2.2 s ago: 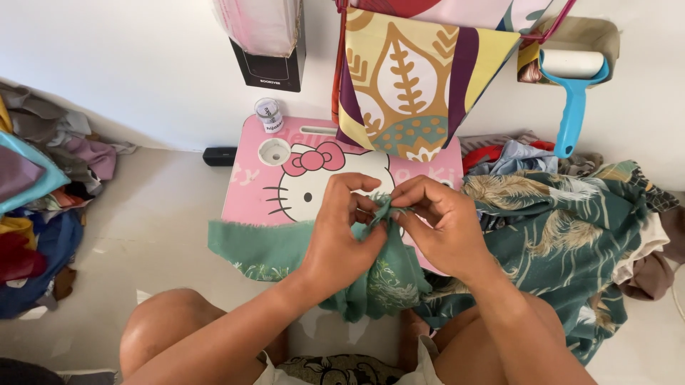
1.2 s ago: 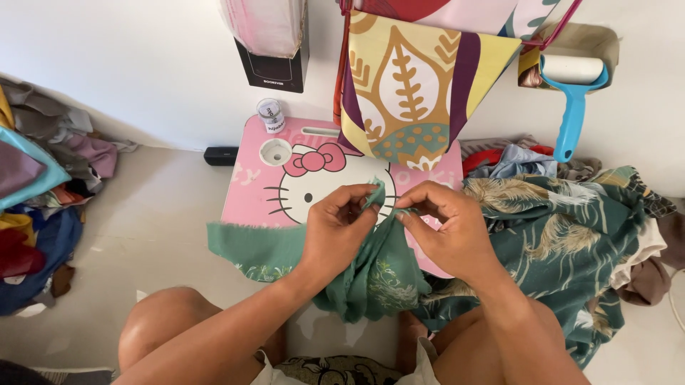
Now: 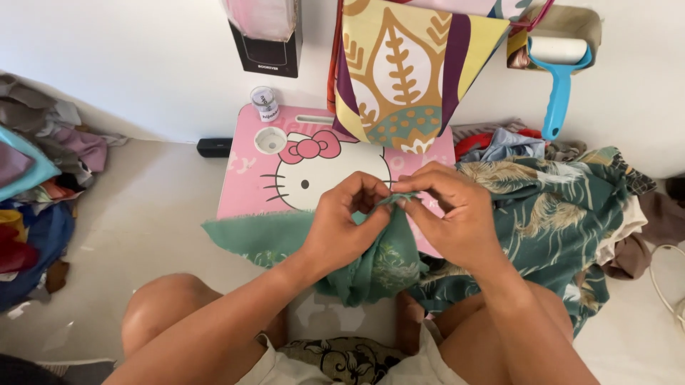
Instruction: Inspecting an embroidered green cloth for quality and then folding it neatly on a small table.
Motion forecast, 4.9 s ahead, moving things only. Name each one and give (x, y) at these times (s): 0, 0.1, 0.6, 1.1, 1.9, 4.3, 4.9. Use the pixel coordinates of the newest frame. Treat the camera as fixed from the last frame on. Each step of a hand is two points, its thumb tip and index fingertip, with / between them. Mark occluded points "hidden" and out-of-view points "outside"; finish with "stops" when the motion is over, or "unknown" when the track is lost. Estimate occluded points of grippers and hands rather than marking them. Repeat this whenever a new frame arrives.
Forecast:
green embroidered cloth: (362, 263) (363, 272) (396, 289) (360, 290) (357, 235) (404, 217) (381, 227)
left hand: (384, 209)/(386, 198) (390, 218)/(389, 205) (396, 245)/(398, 239) (357, 213)/(364, 210) (361, 166)/(374, 171) (169, 174)/(195, 154) (130, 145)/(129, 128)
right hand: (397, 198)/(397, 185) (401, 199)/(401, 192) (444, 188)/(439, 184) (416, 190)/(416, 189) (436, 166)/(440, 163) (676, 180)/outside (619, 176)/(639, 168)

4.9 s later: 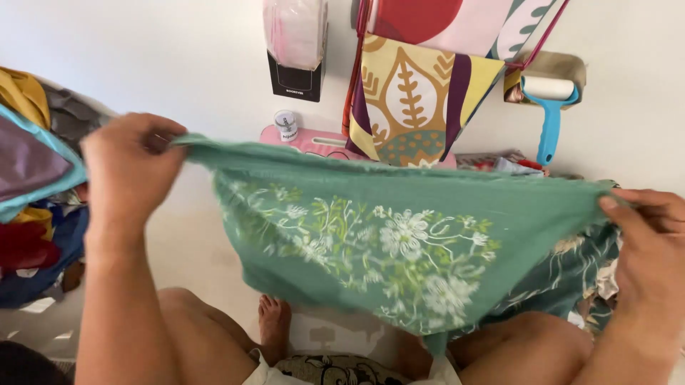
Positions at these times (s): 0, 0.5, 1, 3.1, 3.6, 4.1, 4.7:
green embroidered cloth: (391, 230) (384, 223) (384, 203) (392, 200) (365, 185) (389, 200) (349, 203)
left hand: (179, 143)/(180, 129) (136, 123)/(141, 108) (175, 123)/(195, 112) (229, 154)/(222, 144) (175, 95)/(155, 61) (201, 124)/(187, 116) (167, 120)/(156, 142)
right hand: (611, 197)/(628, 190) (618, 221)/(629, 207) (608, 187)/(619, 184) unknown

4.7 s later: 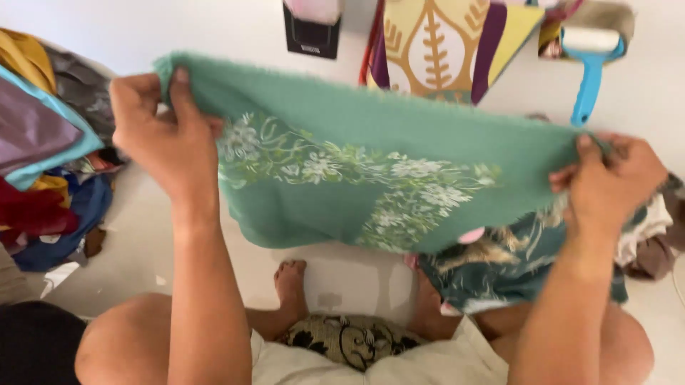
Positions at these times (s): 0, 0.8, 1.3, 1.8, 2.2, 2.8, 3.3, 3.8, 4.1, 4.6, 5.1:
green embroidered cloth: (369, 166) (392, 155) (368, 217) (361, 182) (364, 180) (364, 173) (361, 176) (360, 179) (361, 175) (362, 168) (366, 163)
left hand: (174, 71)/(163, 96) (165, 56)/(170, 89) (282, 143)/(276, 144) (261, 122)/(260, 110) (296, 144)/(288, 127) (308, 155)/(287, 136) (302, 162)/(289, 147) (313, 153)/(295, 133) (309, 140)/(304, 131) (317, 168)/(318, 145) (286, 198)/(283, 169)
right hand: (584, 138)/(591, 145) (646, 153)/(651, 127) (461, 162)/(465, 163) (461, 149)/(463, 145) (455, 135)/(462, 123) (396, 173)/(419, 158) (420, 175)/(432, 161) (410, 164)/(424, 147) (419, 152)/(429, 141) (421, 169)/(422, 150) (431, 198)/(428, 175)

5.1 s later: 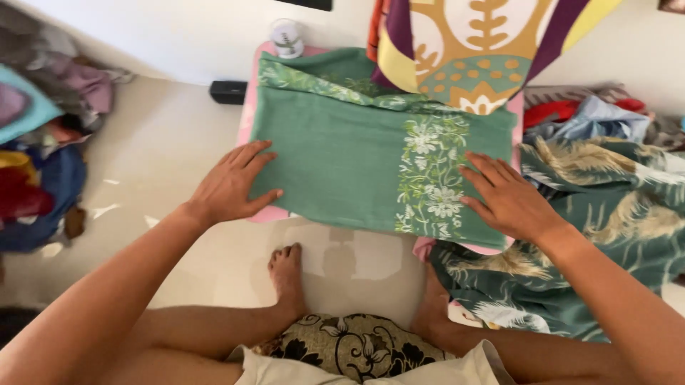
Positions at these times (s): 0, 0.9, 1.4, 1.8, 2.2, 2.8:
left hand: (279, 193)/(276, 156) (254, 190)/(249, 182) (255, 187)/(244, 172) (249, 191)/(244, 185) (242, 193)/(242, 187) (245, 198)/(238, 185)
right hand: (459, 201)/(459, 170) (280, 151)/(281, 125) (265, 137)/(264, 110) (266, 137)/(266, 111) (267, 136)/(266, 111) (257, 149)/(261, 113)

